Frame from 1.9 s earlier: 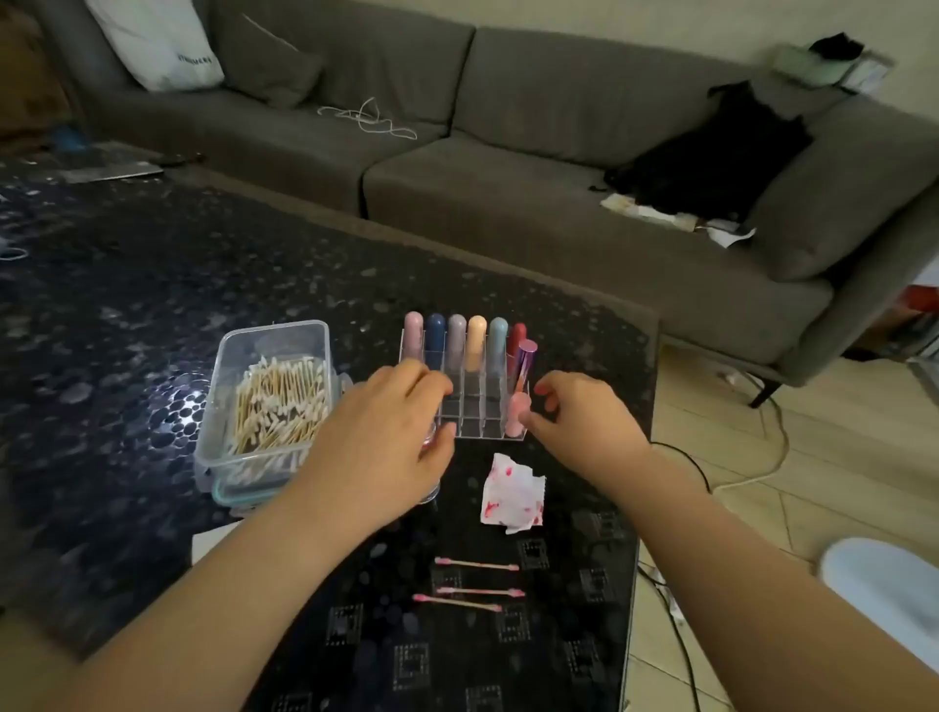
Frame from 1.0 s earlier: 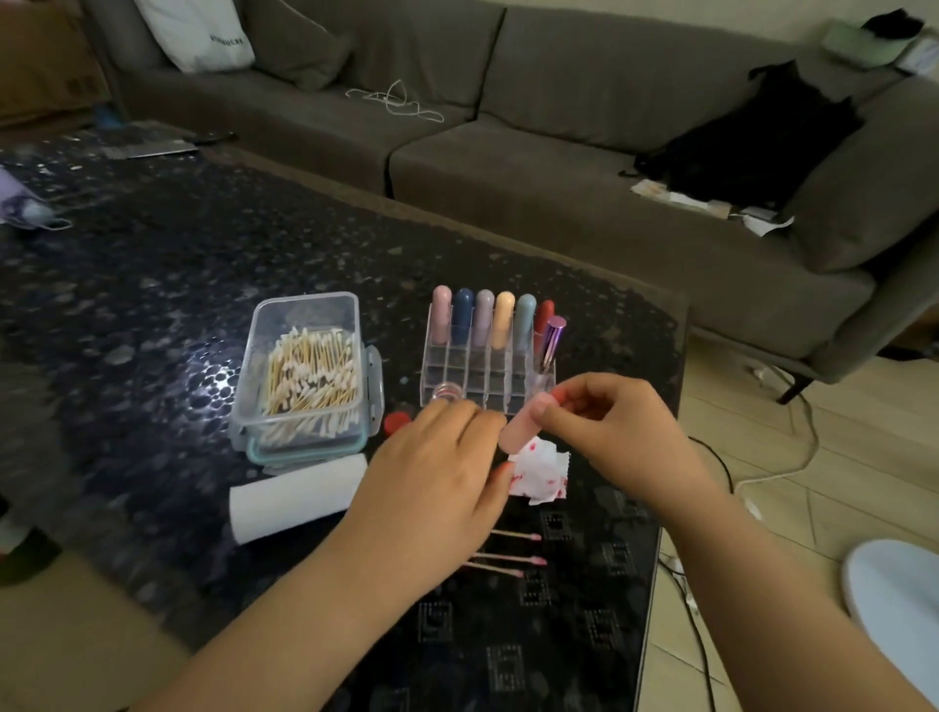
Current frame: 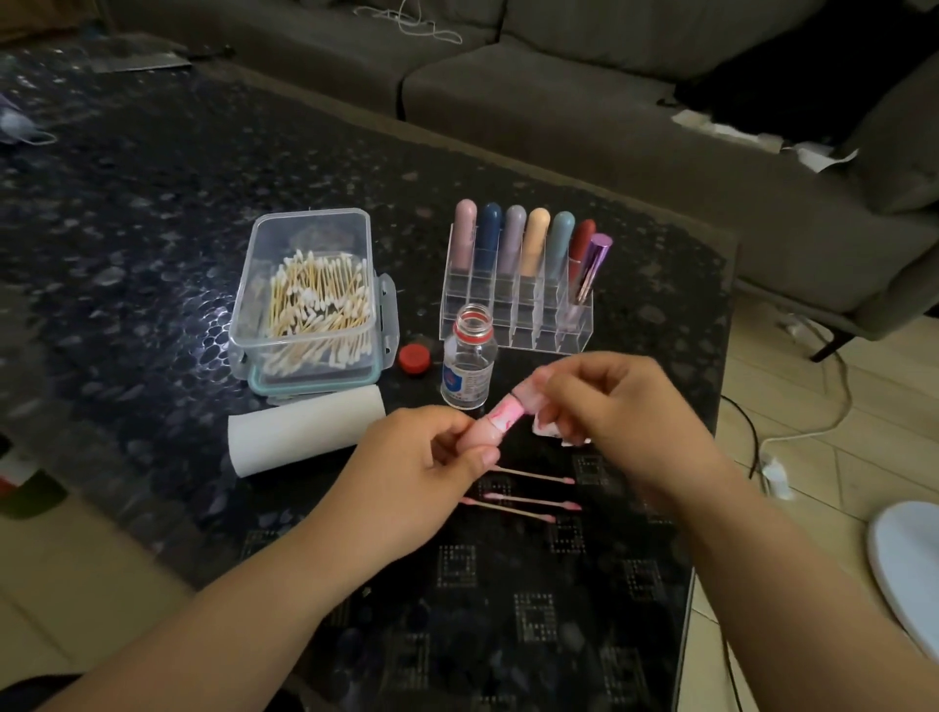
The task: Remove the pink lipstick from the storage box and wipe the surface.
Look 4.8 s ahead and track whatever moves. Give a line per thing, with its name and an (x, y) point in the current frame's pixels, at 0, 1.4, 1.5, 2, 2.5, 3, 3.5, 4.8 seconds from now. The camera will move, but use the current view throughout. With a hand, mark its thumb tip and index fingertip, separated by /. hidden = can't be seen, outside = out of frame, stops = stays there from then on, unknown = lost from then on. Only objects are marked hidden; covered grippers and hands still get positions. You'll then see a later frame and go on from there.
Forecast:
pink lipstick: (489, 429) (505, 399) (512, 405) (519, 402) (522, 404) (515, 395) (518, 386) (562, 382)
pink-stained white tissue: (550, 427) (550, 427) (550, 427) (550, 427) (550, 427) (550, 427) (550, 427) (586, 403)
left hand: (497, 447)/(499, 444) (493, 412)/(541, 423) (500, 416)/(545, 427) (514, 411)/(541, 428) (528, 427)/(531, 432) (523, 394)/(533, 411) (547, 433)/(536, 414) (577, 430)/(585, 402)
right hand: (532, 373)/(523, 395) (532, 371)/(501, 356) (527, 374)/(497, 370) (540, 369)/(507, 367) (526, 366)/(506, 358) (524, 360)/(501, 360) (526, 378)/(500, 379) (571, 418)/(600, 431)

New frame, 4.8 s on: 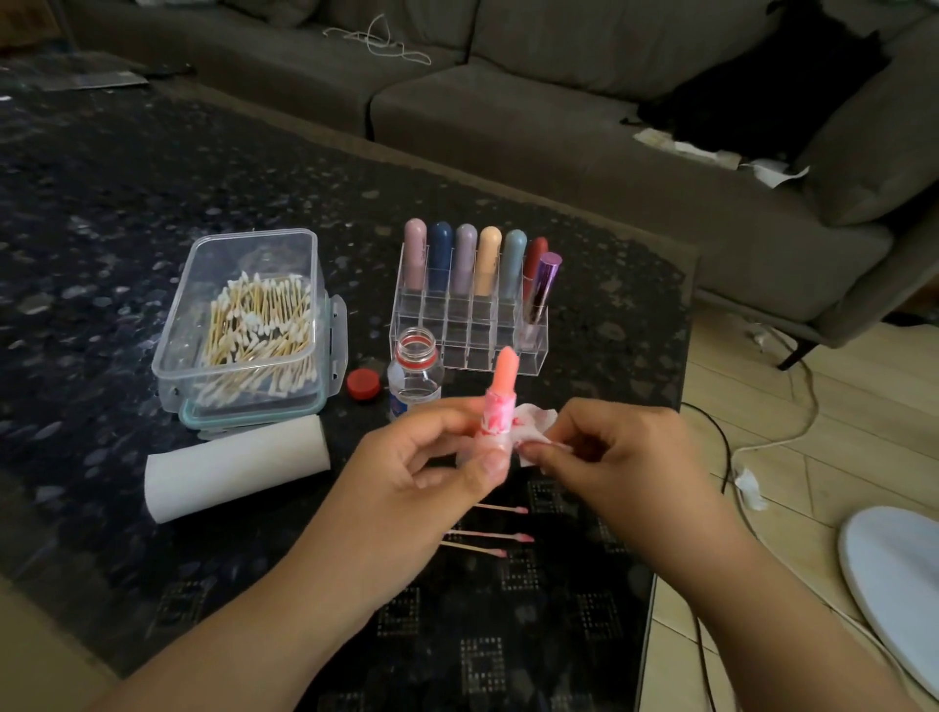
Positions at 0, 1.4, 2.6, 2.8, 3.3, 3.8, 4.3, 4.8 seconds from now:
pink lipstick: (499, 411) (501, 407) (511, 412) (515, 415) (526, 411) (530, 405) (540, 397) (540, 398)
pink-stained white tissue: (534, 429) (546, 475) (538, 469) (542, 477) (547, 490) (541, 481) (558, 478) (555, 479)
left hand: (511, 464)/(524, 431) (515, 469)/(525, 437) (526, 471)/(539, 444) (529, 478)/(542, 456) (551, 472)/(547, 466) (558, 481)/(515, 447) (532, 458)/(527, 452) (528, 455)/(524, 444)
right hand: (517, 446)/(547, 459) (535, 433)/(526, 426) (525, 409)/(474, 389) (530, 420)/(476, 398) (534, 419)/(489, 410) (550, 403)/(495, 391) (561, 401)/(506, 391) (558, 401)/(504, 397)

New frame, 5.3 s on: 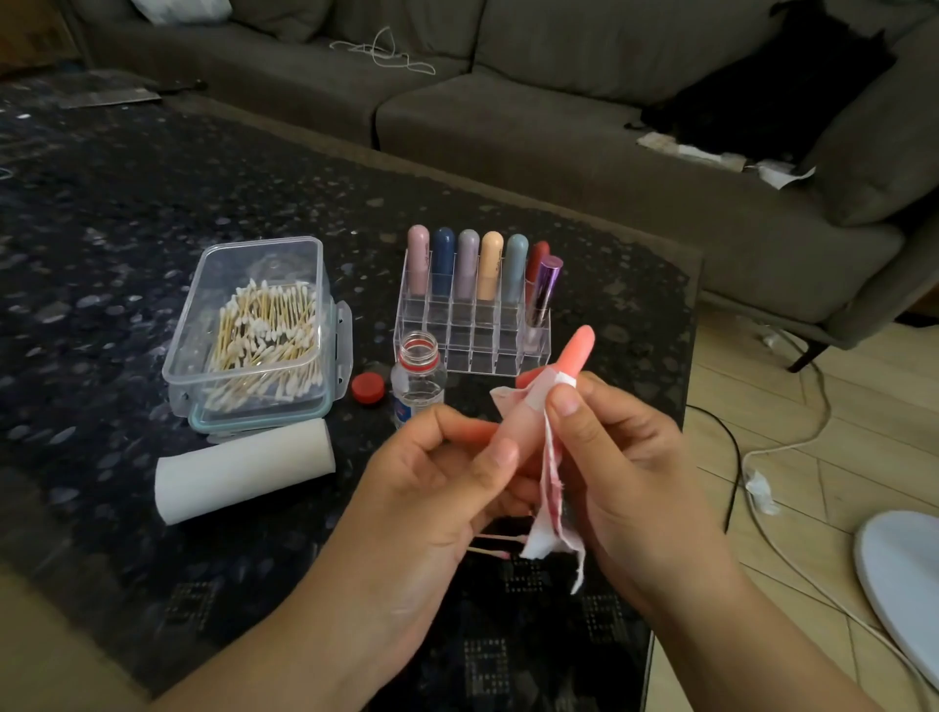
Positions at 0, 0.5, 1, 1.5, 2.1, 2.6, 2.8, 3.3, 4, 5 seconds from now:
pink lipstick: (540, 396) (535, 402) (536, 400) (535, 406) (539, 403) (523, 402) (512, 410) (395, 426) (415, 455) hidden
translucent pink lipstick cap: hidden hidden hidden hidden hidden hidden hidden (470, 461) (488, 447) (493, 526)
pink-stained white tissue: (553, 479) (537, 485) (547, 488) (551, 490) (543, 492) (530, 498) (529, 514) (573, 503) (574, 528) (613, 608)
left hand: (537, 455)/(526, 453) (533, 436)/(515, 444) (513, 443)/(528, 450) (521, 426)/(526, 459) (516, 430)/(528, 446) (528, 470)/(500, 440) (522, 472)/(519, 431) (422, 465)/(420, 442) (429, 464)/(424, 471) (509, 530)/(515, 459)
right hand: (555, 405)/(503, 398) (548, 413)/(494, 404) (537, 408)/(500, 405) (541, 411)/(497, 408) (541, 402)/(496, 409) (539, 426)/(513, 458) (531, 422)/(513, 444) (530, 420)/(522, 413) (499, 430)/(475, 454) (511, 485)/(504, 544)

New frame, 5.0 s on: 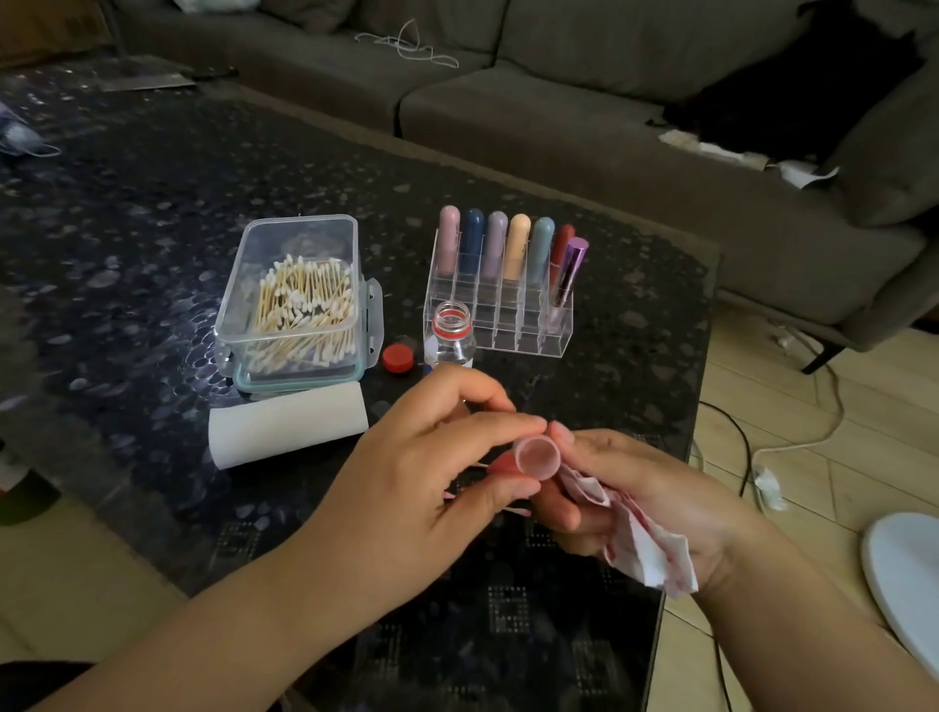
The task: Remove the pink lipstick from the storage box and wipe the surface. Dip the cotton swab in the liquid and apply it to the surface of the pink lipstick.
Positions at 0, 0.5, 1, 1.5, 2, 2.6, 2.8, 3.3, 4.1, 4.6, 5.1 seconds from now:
translucent pink lipstick cap: (533, 457) (504, 425) (499, 429) (512, 449) (526, 440) (530, 435) (539, 444) (483, 471) (377, 452) (306, 370) (306, 370)
pink-stained white tissue: (637, 536) (594, 460) (570, 494) (570, 511) (580, 501) (582, 498) (587, 493) (591, 403) (540, 418) stops
left hand: (541, 469)/(547, 411) (545, 456)/(537, 418) (547, 469)/(544, 440) (558, 497)/(537, 445) (545, 474)/(529, 442) (546, 463)/(536, 431) (530, 441)/(535, 453) (484, 498)/(484, 472) (407, 452)/(410, 409) (241, 315)/(230, 302) (226, 278)/(226, 251)
right hand: (546, 427)/(536, 484) (564, 406)/(547, 347) (546, 442)/(519, 434) (515, 454)/(515, 466) (534, 441)/(536, 469) (540, 438)/(541, 462) (553, 441)/(545, 458) (584, 376)/(560, 363) (495, 372)/(477, 341) (305, 281)/(291, 277) (298, 313)/(296, 327)

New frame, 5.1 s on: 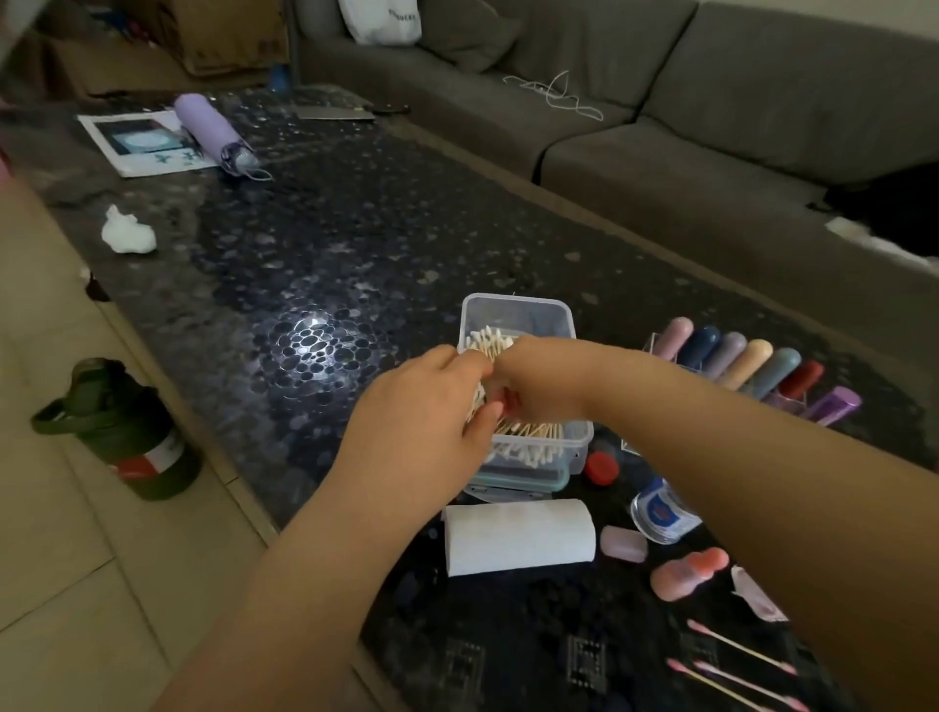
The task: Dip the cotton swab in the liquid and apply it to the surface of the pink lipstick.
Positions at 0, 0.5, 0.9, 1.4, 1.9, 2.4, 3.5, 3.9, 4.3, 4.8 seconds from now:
small clear bottle: (665, 512) (665, 512) (665, 512) (665, 512) (665, 512) (665, 512) (755, 480) (768, 485) (739, 502) (759, 511)
white-tipped cotton swab: hidden hidden (625, 352) (833, 487) (845, 617) (816, 493) (818, 493) (819, 493) (846, 501) (855, 545)
left hand: (504, 389)/(498, 355) (511, 391)/(505, 353) (568, 412)/(566, 390) (777, 519)/(781, 529) (798, 608)/(805, 639) (688, 506)/(694, 447) (721, 498)/(749, 420) (745, 505)/(756, 428) (721, 515)/(710, 471) (668, 503)/(682, 444)
right hand: (507, 400)/(499, 411) (538, 396)/(506, 406) (627, 392)/(619, 385) (793, 494)/(773, 501) (858, 632)/(863, 632) (833, 497)/(821, 489) (835, 509)/(811, 492) (835, 505)/(826, 490) (868, 516)/(858, 505) (874, 553)/(863, 548)

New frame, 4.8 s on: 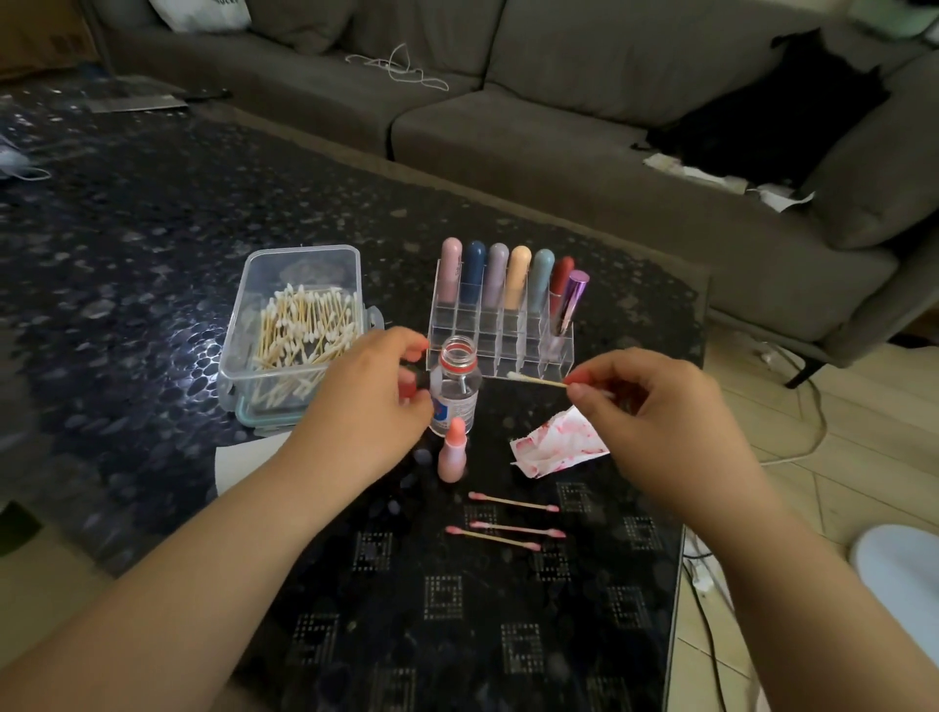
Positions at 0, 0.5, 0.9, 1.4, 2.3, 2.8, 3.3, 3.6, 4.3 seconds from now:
pink lipstick: (453, 451) (453, 451) (456, 446) (465, 382) (506, 378) (511, 376) (519, 376) stops
white-tipped cotton swab: (555, 383) (533, 393) (539, 394) (554, 388) (565, 377) (573, 370) (578, 367) (594, 366) (577, 372)
left hand: (427, 393)/(434, 339) (462, 458)/(453, 457) (474, 443)/(456, 457) (482, 410)/(493, 392) (512, 425)/(521, 398) (517, 428)/(529, 399) (544, 421)/(540, 388) (530, 406)/(548, 390) (515, 418)/(543, 415)
right hand: (569, 386)/(558, 383) (548, 397)/(541, 396) (555, 399)/(550, 402) (572, 397)/(563, 402) (551, 385)/(560, 390) (579, 380)/(569, 374) (585, 379)/(573, 374) (606, 375)/(587, 375) (572, 381)/(573, 384)

